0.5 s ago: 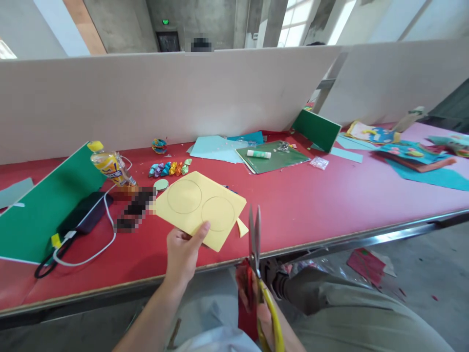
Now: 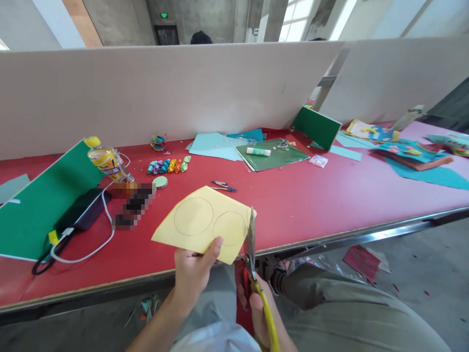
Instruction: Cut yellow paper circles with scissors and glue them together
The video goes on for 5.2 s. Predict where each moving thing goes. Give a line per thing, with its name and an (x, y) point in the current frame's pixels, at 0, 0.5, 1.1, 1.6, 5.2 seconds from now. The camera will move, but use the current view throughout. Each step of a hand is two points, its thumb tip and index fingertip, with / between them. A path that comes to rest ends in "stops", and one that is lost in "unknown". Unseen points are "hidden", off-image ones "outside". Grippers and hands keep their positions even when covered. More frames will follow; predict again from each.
yellow paper with two drawn circles: (207, 222) (210, 225) (215, 233) (217, 243) (223, 231)
large scissors with red and yellow handles: (251, 266) (251, 265) (252, 264) (254, 265) (261, 259)
left hand: (221, 238)/(222, 246) (219, 242)/(218, 244) (216, 251)/(220, 244) (217, 258)/(224, 250) (221, 237)/(231, 221)

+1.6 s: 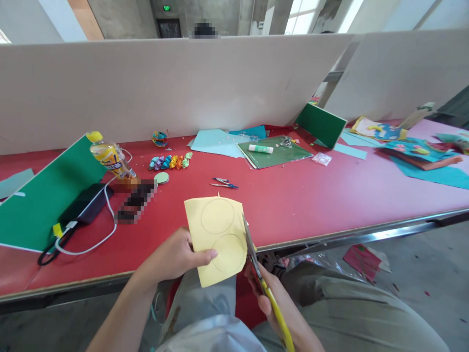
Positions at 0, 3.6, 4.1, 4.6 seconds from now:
yellow paper with two drawn circles: (218, 238) (224, 227) (222, 229) (204, 196)
large scissors with red and yellow handles: (254, 260) (261, 254) (257, 251) (246, 221)
left hand: (218, 253)/(224, 245) (222, 232)/(232, 217) (223, 237)/(232, 229) (206, 203)/(200, 209)
right hand: (265, 305)/(243, 278) (261, 280)/(241, 274) (262, 278)/(237, 269) (253, 229)/(237, 247)

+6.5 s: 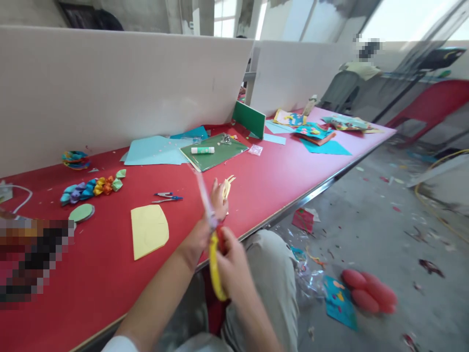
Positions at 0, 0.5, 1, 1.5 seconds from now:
large scissors with red and yellow handles: (213, 223) (130, 290) (170, 274) (164, 277)
bunch of yellow paper scraps: (226, 189) (222, 185) (258, 181) hidden
left hand: (228, 197)/(226, 182) (231, 194)/(226, 183) (270, 193)/(267, 179) (283, 205)/(277, 191)
right hand: (204, 244)/(211, 243) (142, 336)/(166, 311) (179, 317)/(190, 300) (175, 319)/(181, 303)

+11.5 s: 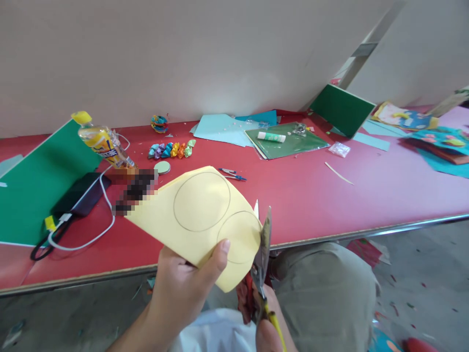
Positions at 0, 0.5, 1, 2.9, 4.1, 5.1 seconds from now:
yellow paper with two drawn circles: (207, 220) (207, 218) (203, 216) hidden (217, 215) (221, 213)
large scissors with red and yellow handles: hidden hidden (254, 281) (252, 281) (254, 285) (334, 265)
left hand: (229, 238)/(223, 229) (227, 234)/(228, 238) (218, 233)/(219, 229) unknown

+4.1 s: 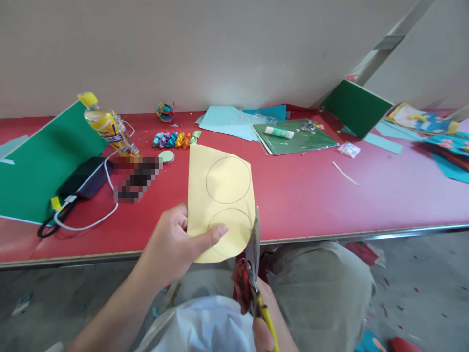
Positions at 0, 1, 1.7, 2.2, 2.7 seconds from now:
yellow paper with two drawn circles: (221, 203) (225, 202) (214, 204) (194, 202) (181, 204)
large scissors with red and yellow handles: (253, 274) (336, 260) (306, 251) (248, 287) (244, 280)
left hand: (230, 227)/(224, 215) (236, 228)/(234, 217) (240, 231)/(232, 212) (235, 226)/(218, 208) (228, 226)/(212, 212)
right hand: (257, 323)/(236, 269) (272, 259)/(278, 261) (301, 287)/(263, 266) (253, 341)/(233, 283) (244, 331)/(226, 280)

